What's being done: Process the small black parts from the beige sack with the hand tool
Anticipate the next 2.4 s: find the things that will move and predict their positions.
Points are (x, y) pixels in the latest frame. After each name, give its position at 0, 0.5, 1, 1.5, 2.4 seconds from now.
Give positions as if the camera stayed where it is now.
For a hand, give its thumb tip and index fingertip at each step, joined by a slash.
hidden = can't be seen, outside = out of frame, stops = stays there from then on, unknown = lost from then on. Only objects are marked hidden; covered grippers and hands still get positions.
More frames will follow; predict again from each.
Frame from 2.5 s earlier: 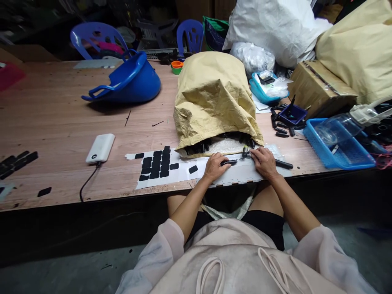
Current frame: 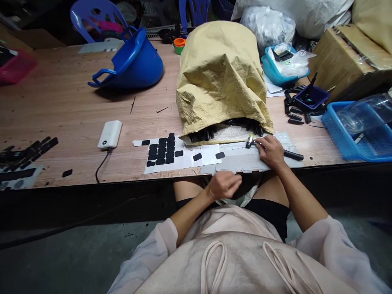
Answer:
small hammer with black handle: (272, 149) (272, 149) (273, 149) (274, 149) (261, 160)
left hand: (236, 178)/(238, 177) (210, 139)/(208, 139) (233, 155)/(232, 153) stops
right hand: (257, 144)/(254, 141) (256, 143)/(254, 141) (257, 143)/(254, 141) (260, 143)/(255, 138) (247, 153)/(240, 147)

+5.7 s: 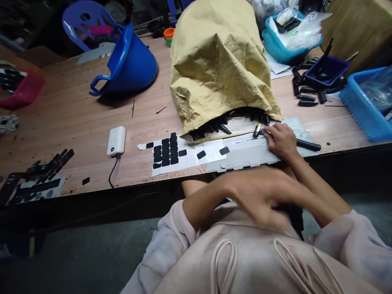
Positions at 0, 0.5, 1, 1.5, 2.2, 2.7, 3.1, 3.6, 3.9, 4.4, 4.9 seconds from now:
small hammer with black handle: (284, 140) (285, 139) (284, 138) (270, 150) (274, 155) (286, 137) (285, 138) (285, 138) (285, 138) (285, 138) (284, 141)
small black oblong part: hidden (228, 129) (240, 146) (240, 146) (241, 146) (241, 145) hidden hidden hidden hidden hidden
left hand: (262, 176)/(266, 176) (222, 130)/(227, 130) (240, 150)/(240, 143) (240, 149)/(239, 145) (240, 149)/(240, 144) (240, 148)/(239, 146) (248, 182)/(248, 179) (233, 143)/(232, 142) (214, 126)/(212, 130) (241, 149)/(241, 146) (242, 146)/(242, 143)
right hand: (266, 134)/(263, 130) (265, 133)/(263, 130) (266, 133)/(263, 130) (254, 140)/(247, 133) (257, 145)/(250, 140) (267, 132)/(263, 130) (266, 133)/(263, 129) (266, 133)/(263, 129) (266, 133)/(263, 130) (266, 133)/(263, 130) (266, 134)/(260, 128)

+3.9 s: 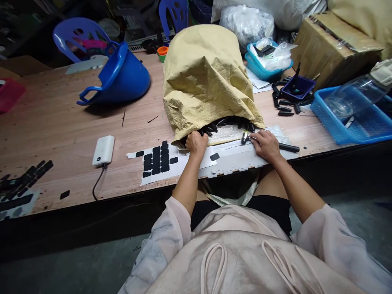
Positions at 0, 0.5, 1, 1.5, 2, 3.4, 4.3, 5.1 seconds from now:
small hammer with black handle: (268, 144) (268, 144) (267, 147) (258, 157) (270, 146) (270, 146) (270, 145) (259, 156)
small black oblong part: hidden hidden hidden hidden hidden (219, 144) (230, 152) (229, 151)
left hand: (204, 135)/(202, 138) (230, 155)/(230, 153) (231, 153)/(231, 149) (230, 153)/(232, 149) (230, 153)/(231, 150) (229, 143)/(227, 140) (231, 154)/(230, 151) (231, 154)/(231, 151)
right hand: (252, 140)/(249, 137) (252, 140)/(249, 137) (251, 141)/(245, 136) (242, 151)/(234, 146) (254, 140)/(248, 136) (253, 141)/(250, 139) (253, 141)/(250, 139) (240, 150)/(233, 146)

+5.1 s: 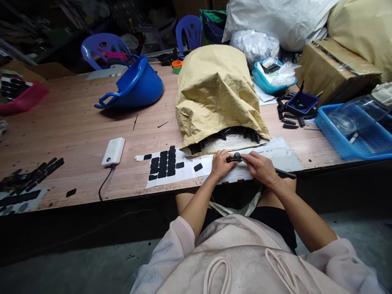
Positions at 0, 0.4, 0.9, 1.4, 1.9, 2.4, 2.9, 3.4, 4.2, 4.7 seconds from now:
small hammer with black handle: (263, 166) (267, 165) (273, 154) (272, 154) (273, 154) (272, 155) (272, 155) (272, 155) (258, 166) (266, 163)
small black oblong part: (233, 159) (235, 159) (234, 160) (243, 198) hidden hidden hidden hidden hidden hidden
small black oblong part: hidden hidden hidden hidden hidden (223, 140) (232, 154) (234, 158) (230, 158) (233, 158)
left hand: (236, 162)/(235, 159) (236, 162)/(236, 159) (236, 162)/(235, 158) (247, 201)/(247, 198) (234, 151)/(232, 153) (224, 136)/(224, 142) (237, 157)/(233, 159) (232, 162)/(232, 157) stops
right hand: (245, 158)/(239, 155) (251, 157)/(245, 153) (256, 149)/(253, 147) (255, 150)/(252, 147) (255, 150)/(252, 147) (255, 150)/(252, 147) (255, 150)/(252, 147) (256, 150)/(252, 147) (241, 159)/(234, 156) (250, 154)/(245, 150)

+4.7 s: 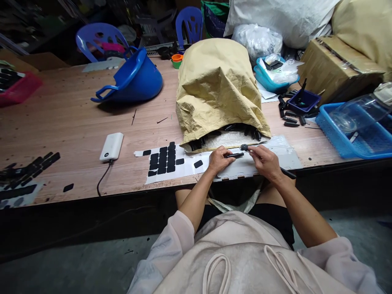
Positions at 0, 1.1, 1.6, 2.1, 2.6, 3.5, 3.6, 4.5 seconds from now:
small hammer with black handle: (266, 161) (271, 154) (271, 154) (271, 154) (271, 154) (264, 165) (266, 164) (271, 155)
small black oblong part: hidden hidden hidden (224, 140) (233, 158) (233, 157) (233, 158) (244, 191)
left hand: (233, 159)/(233, 156) (239, 191)/(238, 185) (221, 144)/(225, 141) (222, 143)/(224, 141) (235, 161)/(235, 156) (236, 160)/(235, 157) (235, 160)/(235, 157) (244, 195)/(244, 192)

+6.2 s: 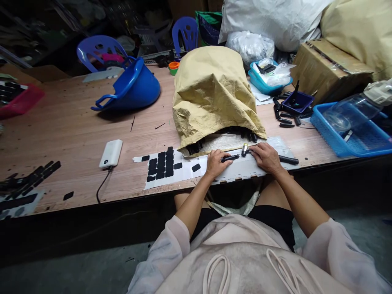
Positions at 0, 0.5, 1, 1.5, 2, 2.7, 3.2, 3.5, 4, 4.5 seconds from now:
small hammer with black handle: (268, 156) (253, 166) (256, 167) (270, 156) stops
small black oblong part: (230, 158) (230, 158) (230, 159) (231, 158) (243, 193) hidden hidden hidden hidden hidden
left hand: (231, 161)/(231, 157) (232, 161)/(230, 158) (231, 161)/(231, 157) (231, 161)/(230, 157) (243, 197)/(244, 193) (254, 137)/(252, 141) (251, 136)/(246, 141) (230, 162)/(227, 163) (234, 162)/(233, 157) (229, 158)/(225, 153)
right hand: (252, 152)/(248, 149) (239, 158)/(232, 152) (241, 159)/(234, 155) (254, 150)/(250, 148) stops

